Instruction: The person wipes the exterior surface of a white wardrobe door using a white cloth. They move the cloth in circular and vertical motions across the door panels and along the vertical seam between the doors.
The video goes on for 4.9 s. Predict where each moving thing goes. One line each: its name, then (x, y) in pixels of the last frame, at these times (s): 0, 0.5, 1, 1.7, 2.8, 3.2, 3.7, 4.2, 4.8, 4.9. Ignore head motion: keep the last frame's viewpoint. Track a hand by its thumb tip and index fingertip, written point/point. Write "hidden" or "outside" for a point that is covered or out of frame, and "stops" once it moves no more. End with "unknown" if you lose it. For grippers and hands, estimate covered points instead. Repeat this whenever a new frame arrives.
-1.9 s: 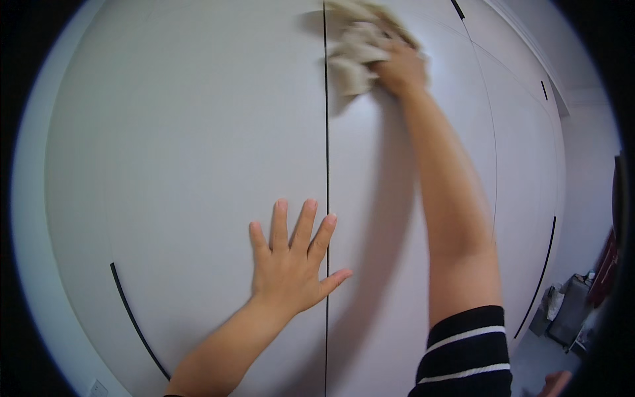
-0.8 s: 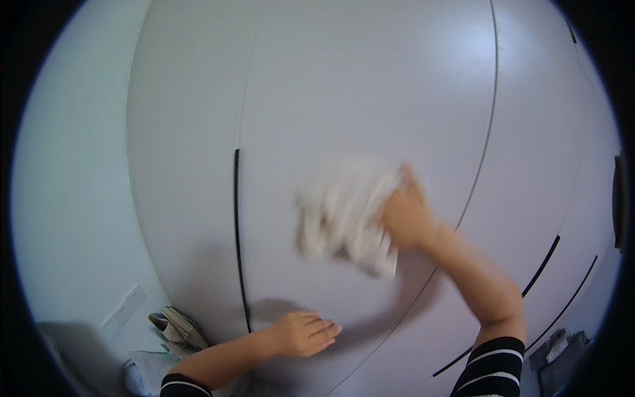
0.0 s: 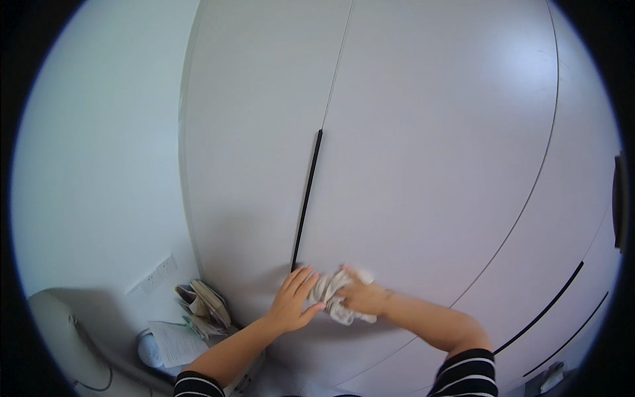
white cleaning cloth: (337, 295) (481, 207) (347, 290) (394, 327) (252, 98) (327, 64) outside outside (545, 74) (547, 62)
left hand: (323, 303)/(315, 273) (335, 299)/(323, 263) (314, 301)/(307, 248) (372, 320)/(385, 289) (260, 114)/(251, 92) (328, 85)/(330, 52) outside outside (540, 100)/(557, 82) (532, 76)/(550, 61)
right hand: (350, 306)/(345, 303) (438, 210)/(479, 189) (351, 306)/(348, 283) (400, 336)/(398, 321) (351, 175)/(350, 133) (381, 188)/(399, 153) (381, 185)/(396, 151) (373, 186)/(387, 150) (373, 192)/(385, 157) (378, 193)/(391, 157)

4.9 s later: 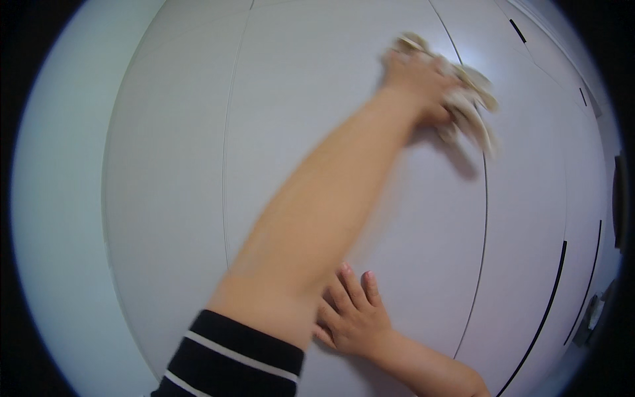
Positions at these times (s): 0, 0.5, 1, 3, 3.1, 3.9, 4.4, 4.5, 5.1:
white cleaning cloth: (451, 87) (146, 105) (506, 148) (355, 56) (408, 67) (130, 136) (490, 86) (496, 122) (145, 175)
left hand: (441, 114)/(455, 82) (181, 77)/(151, 91) (492, 174)/(512, 150) (332, 68)/(299, 60) (429, 96)/(404, 58) (167, 95)/(141, 118) (486, 108)/(487, 79) (488, 140)/(499, 114) (159, 168)/(136, 175)
right hand: (310, 325)/(309, 287) (314, 328)/(313, 288) (312, 334)/(306, 303) (413, 284)/(423, 253) unknown

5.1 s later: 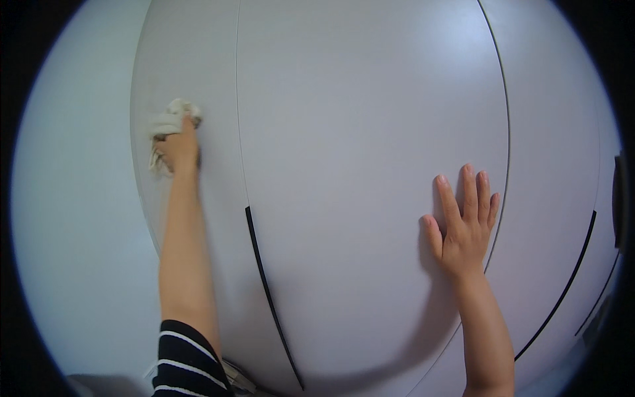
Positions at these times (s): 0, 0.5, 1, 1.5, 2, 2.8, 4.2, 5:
white cleaning cloth: (172, 127) (455, 184) (265, 115) (383, 26) (429, 275) (526, 174) (288, 65) (481, 16)
left hand: (184, 118)/(164, 130) (437, 202)/(468, 177) (301, 142)/(263, 101) (368, 48)/(369, 3) (396, 284)/(428, 285) (511, 193)/(527, 175) (327, 96)/(292, 64) (504, 59)/(485, 29)
right hand: (430, 214)/(444, 179) (454, 268)/(480, 243) (453, 277)/(479, 250) (453, 278)/(479, 250) (451, 284)/(477, 265) (450, 286)/(465, 265) (457, 289)/(465, 265) (448, 286)/(456, 263)

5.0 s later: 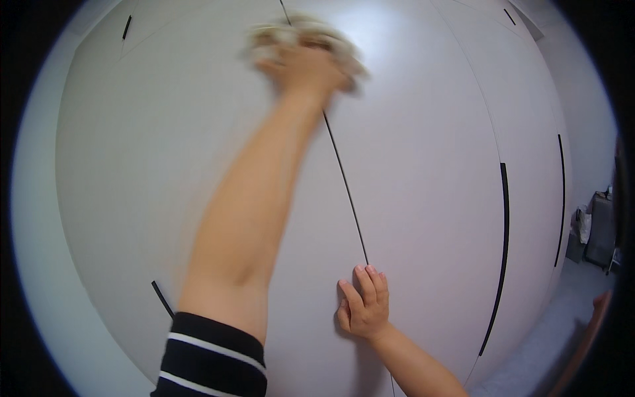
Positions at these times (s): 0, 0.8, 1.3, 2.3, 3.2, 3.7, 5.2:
white cleaning cloth: (308, 50) (392, 109) (309, 38) (320, 38) (390, 233) (288, 286) (204, 308)
left hand: (336, 80)/(316, 59) (393, 145)/(401, 110) (320, 62)/(311, 34) (322, 58)/(325, 41) (303, 343)/(314, 327) (272, 331)/(267, 308) outside/(221, 396)
right hand: (348, 301)/(344, 280) (345, 302)/(342, 280) (339, 312)/(334, 289) unknown

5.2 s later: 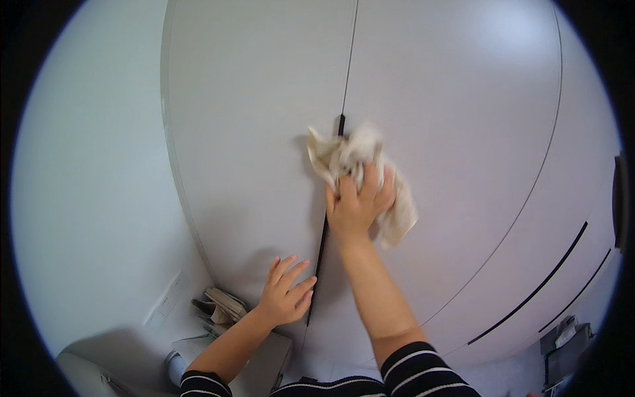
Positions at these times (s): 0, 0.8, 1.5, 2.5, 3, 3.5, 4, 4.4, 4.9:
white cleaning cloth: (362, 174) (383, 128) (337, 206) (337, 150) (328, 235) (335, 268) (326, 268) (325, 280) (314, 325)
left hand: (306, 292)/(311, 281) (307, 258)/(302, 239) (335, 216)/(321, 186) (329, 129)/(321, 125) (331, 249)/(318, 222) (333, 267)/(318, 255) (322, 263)/(315, 254) (324, 276)/(313, 269) (313, 320)/(305, 316)
right hand: (333, 179)/(345, 174) (351, 134)/(360, 130) (332, 225)/(344, 206) (343, 155)/(347, 131) (333, 245)/(334, 224) (354, 282)/(346, 260) (332, 287)/(337, 264) (332, 300)/(333, 284) (312, 331)/(313, 327)

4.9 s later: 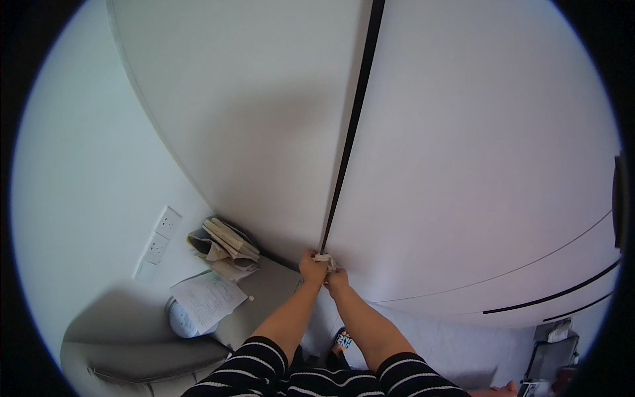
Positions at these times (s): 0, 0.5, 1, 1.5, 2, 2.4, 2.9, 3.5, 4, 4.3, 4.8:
white cleaning cloth: (325, 264) (346, 187) (341, 226) outside (270, 209) outside (214, 181) (146, 69) outside hidden outside
left hand: (325, 258)/(315, 253) (347, 167)/(327, 149) (334, 218)/(326, 208) outside (286, 211)/(265, 192) unknown
right hand: (322, 270)/(324, 265) (357, 202)/(365, 192) (337, 240)/(342, 226) (267, 38)/outside (316, 183)/(333, 150) (304, 179)/(304, 156) (310, 181)/(312, 160) (320, 180)/(315, 163) (315, 177)/(310, 162) (315, 177)/(308, 163) (319, 183)/(318, 177)

